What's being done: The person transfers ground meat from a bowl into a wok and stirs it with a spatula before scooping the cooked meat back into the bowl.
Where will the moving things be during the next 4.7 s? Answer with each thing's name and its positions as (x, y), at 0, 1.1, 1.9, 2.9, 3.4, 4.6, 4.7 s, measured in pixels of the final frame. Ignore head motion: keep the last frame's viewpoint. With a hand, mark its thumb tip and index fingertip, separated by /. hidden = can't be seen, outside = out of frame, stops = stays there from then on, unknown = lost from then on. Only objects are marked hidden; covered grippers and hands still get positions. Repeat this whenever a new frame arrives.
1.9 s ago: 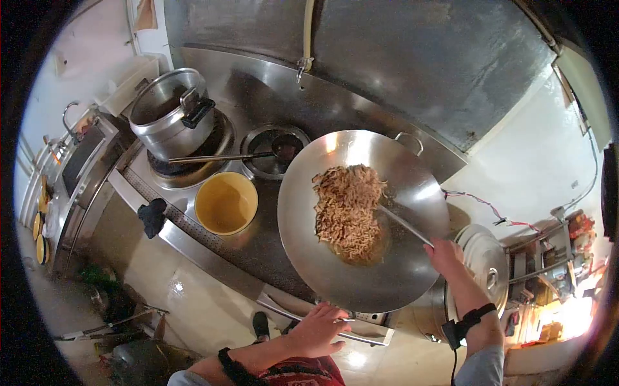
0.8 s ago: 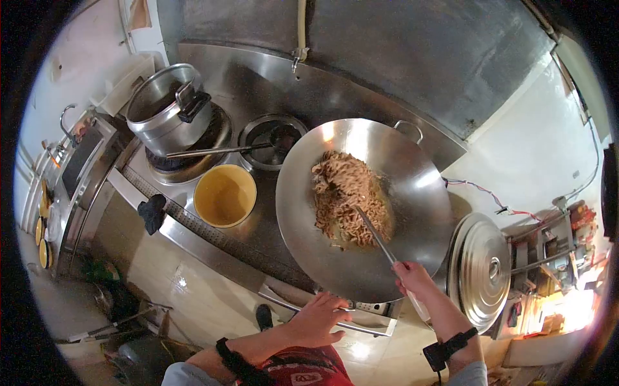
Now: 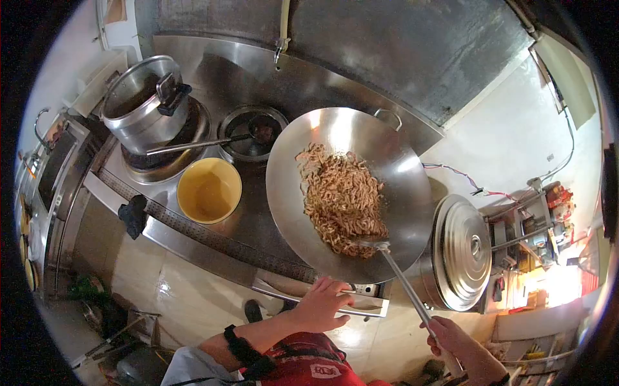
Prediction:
long metal spatula: (404, 283) (388, 232) (382, 241) (379, 224) (386, 260) (387, 190) (397, 197)
shredded meat: (341, 200) (345, 202) (334, 194) (343, 189) (337, 199) (328, 183) (328, 180)
right hand: (430, 322)/(423, 331) (397, 255)/(393, 262) (392, 264)/(385, 270) (388, 247)/(381, 253) (405, 305)/(406, 303) (408, 203)/(415, 203) (427, 208)/(434, 208)

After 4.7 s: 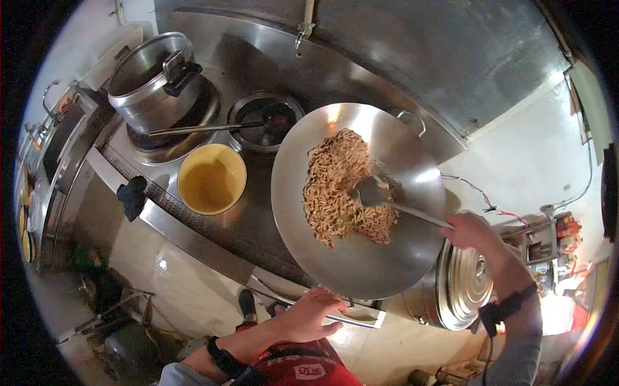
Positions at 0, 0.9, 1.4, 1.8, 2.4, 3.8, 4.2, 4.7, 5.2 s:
long metal spatula: (414, 212) (390, 198) (391, 180) (387, 165) (392, 166) (388, 164) (389, 164) (389, 164) (371, 207)
left hand: (341, 325)/(345, 312) (346, 319)/(348, 307) (183, 215)/(186, 215) (179, 199)/(181, 198) (183, 190)/(184, 191) (181, 191)/(183, 193) (183, 195)/(186, 194) (183, 193)/(184, 193) (186, 198)/(188, 194)
right hand: (443, 230)/(450, 230) (412, 211)/(419, 214) (411, 187)/(423, 191) (408, 169)/(419, 172) (410, 170)/(421, 174) (406, 168)/(419, 173) (408, 168)/(420, 172) (409, 167)/(421, 172) (393, 228)/(401, 233)

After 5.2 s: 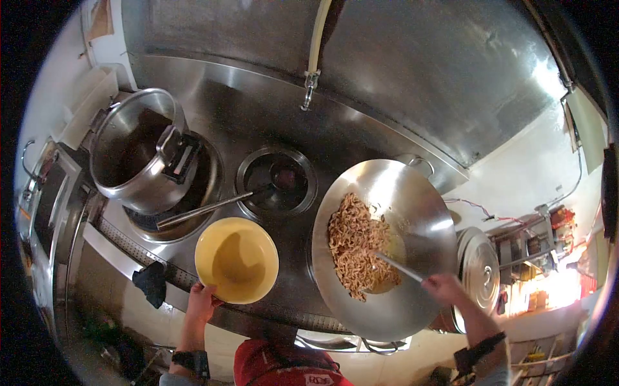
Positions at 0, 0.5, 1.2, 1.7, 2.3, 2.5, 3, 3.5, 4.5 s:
long metal spatula: (399, 267) (400, 277) (474, 274) (467, 277) (456, 291) (456, 284) (462, 294) (402, 324) (424, 238)
yellow bowl: (236, 261) (290, 244) (389, 245) (378, 257) (381, 260) (386, 261) (288, 251) (214, 272) (233, 253)
shredded meat: (358, 246) (349, 240) (413, 215) (355, 253) (357, 258) (358, 258) (362, 249) (362, 249) (381, 233)
left hand: (216, 286)/(216, 281) (249, 286)/(249, 269) (378, 259)/(371, 258) (366, 278)/(363, 275) (366, 286)/(364, 281) (369, 290)/(365, 283) (257, 295)/(254, 284) (198, 306)/(197, 300) (209, 286)/(208, 282)
right hand: (423, 285)/(427, 285) (416, 300)/(417, 300) (494, 298)/(493, 301) (487, 294)/(495, 281) (486, 320)/(492, 311) (480, 322)/(488, 312) (479, 303)/(482, 301) (436, 339)/(433, 339) (441, 252)/(445, 260)

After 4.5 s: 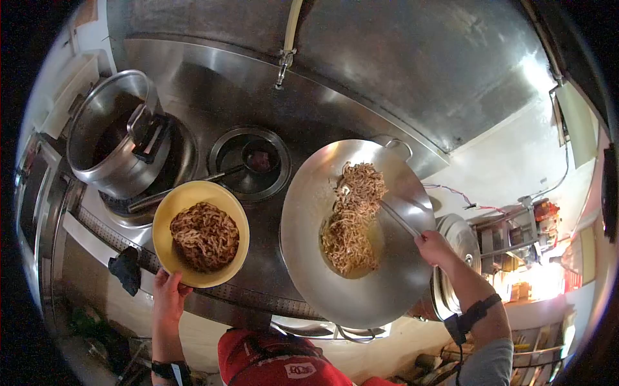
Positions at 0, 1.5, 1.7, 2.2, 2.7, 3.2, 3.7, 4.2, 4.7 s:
long metal spatula: (399, 220) (451, 243) (458, 268) (454, 281) (457, 271) (426, 318) (375, 258) (396, 222) (392, 222)
yellow bowl: (200, 234) (351, 233) (365, 239) (362, 256) (343, 250) (208, 252) (186, 262) (201, 262) (204, 264)
shredded meat: (355, 214) (403, 186) (380, 232) (346, 255) (323, 243) (207, 247) (190, 264) (205, 262) (208, 265)
left hand: (177, 267)/(176, 263) (325, 251)/(321, 247) (343, 254)/(338, 251) (340, 275)/(337, 271) (309, 277)/(307, 267) (187, 289)/(185, 283) (170, 295)/(169, 288) (182, 291)/(182, 287) (186, 294)/(185, 291)
right hand: (417, 236)/(422, 244) (473, 279)/(473, 274) (482, 290)/(485, 281) (485, 304)/(493, 293) (478, 304)/(479, 303) (453, 326)/(457, 327) (382, 286)/(384, 289) (416, 243)/(424, 248) (414, 236)/(419, 247)

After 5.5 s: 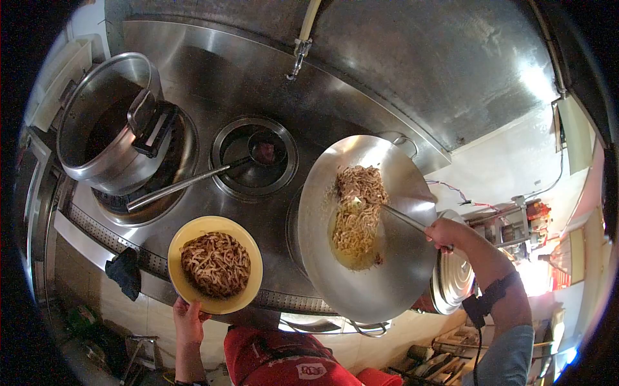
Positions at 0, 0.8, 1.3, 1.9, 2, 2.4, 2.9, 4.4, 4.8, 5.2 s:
long metal spatula: (405, 218) (406, 219) (405, 219) (382, 235) (383, 232) (414, 238) (451, 260) (458, 240) (433, 215) (462, 273)
yellow bowl: (215, 264) (215, 264) (216, 263) (254, 222) (281, 215) (345, 217) (366, 217) (299, 224) (264, 253) (225, 265)
shredded meat: (216, 264) (215, 264) (216, 263) (260, 228) (285, 222) (340, 224) (382, 218) (304, 235) (272, 263) (231, 272)
left hand: (197, 297)/(195, 293) (194, 295)/(194, 291) (194, 294)/(193, 291) (223, 272)/(223, 257) (250, 263)/(248, 249) (336, 241)/(330, 235) (361, 237)/(355, 232) (289, 280)/(281, 265) (262, 319)/(251, 305) (222, 315)/(214, 304)
right hand: (424, 237)/(430, 243) (425, 237)/(430, 242) (424, 239)/(428, 244) (392, 259)/(392, 263) (392, 258)/(391, 262) (424, 269)/(421, 271) (474, 288)/(475, 287) (468, 250)/(470, 252) (451, 229)/(454, 227) (486, 273)/(491, 274)

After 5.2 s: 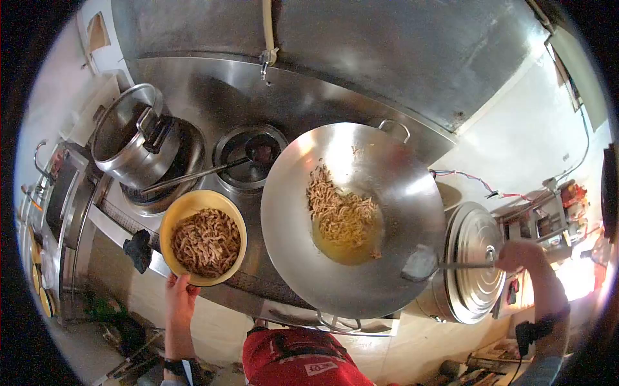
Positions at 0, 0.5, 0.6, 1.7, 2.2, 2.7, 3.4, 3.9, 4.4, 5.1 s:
long metal spatula: (462, 264) (376, 258) (373, 250) (365, 188) (363, 178) (365, 179) (366, 179) (369, 191) (353, 219) (374, 234)
yellow bowl: (203, 237) (226, 242) stops
shredded meat: (206, 243) (226, 245) stops
left hand: (187, 273)/(183, 264) (212, 266)/(213, 264) (211, 265)/(213, 265) (172, 299)/(175, 300) (170, 300)/(173, 302) (169, 297)/(172, 299) (172, 297)/(174, 298) (175, 296)/(176, 297) (174, 287)/(175, 289) (180, 281)/(182, 284)
right hand: (494, 263)/(503, 265) (396, 280)/(402, 280) (394, 273)/(400, 274) (396, 191)/(410, 199) (388, 173)/(404, 184) (391, 173)/(406, 183) (392, 174)/(406, 184) (401, 196)/(413, 205) (370, 249)/(376, 258) (392, 264)/(395, 275)

